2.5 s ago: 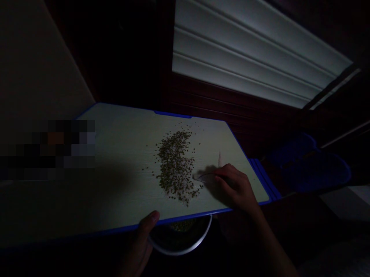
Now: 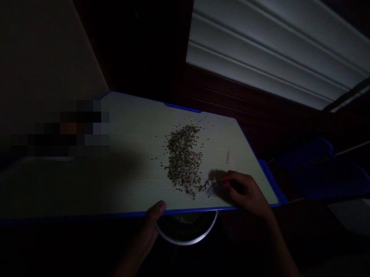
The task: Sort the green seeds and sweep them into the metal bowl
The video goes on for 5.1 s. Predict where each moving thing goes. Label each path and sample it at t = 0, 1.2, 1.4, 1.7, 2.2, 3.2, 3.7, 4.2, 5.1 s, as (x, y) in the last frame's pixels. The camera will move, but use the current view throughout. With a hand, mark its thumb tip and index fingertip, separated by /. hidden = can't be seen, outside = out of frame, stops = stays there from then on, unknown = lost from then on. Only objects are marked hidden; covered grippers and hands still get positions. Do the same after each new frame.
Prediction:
small clear scraper with red handle: (216, 185) (216, 181) (217, 181) (215, 193) (217, 180) (217, 185) (215, 187) (214, 188) (215, 185)
left hand: (165, 201)/(170, 202) (164, 202)/(170, 207) (164, 203)/(165, 211) (165, 204)/(161, 213) (165, 203)/(165, 207) (164, 203)/(161, 214) stops
right hand: (223, 187)/(219, 185) (225, 181)/(221, 180) (225, 183)/(222, 184) (222, 192)/(219, 193) (228, 182)/(225, 182) (227, 185)/(224, 185) stops

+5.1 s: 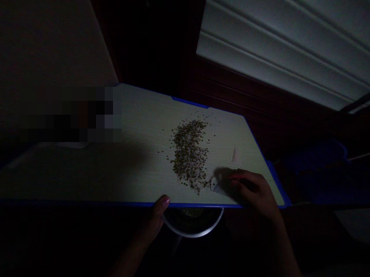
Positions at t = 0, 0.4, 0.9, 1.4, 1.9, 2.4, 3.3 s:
small clear scraper with red handle: (220, 182) (221, 180) (217, 185) (214, 191) (214, 188) (212, 199) (216, 187)
right hand: (231, 184)/(227, 183) (231, 181)/(227, 181) (225, 188)/(221, 185) (226, 191)/(220, 187) (225, 192)/(219, 188) (225, 201)/(219, 198) (228, 189)/(222, 187)

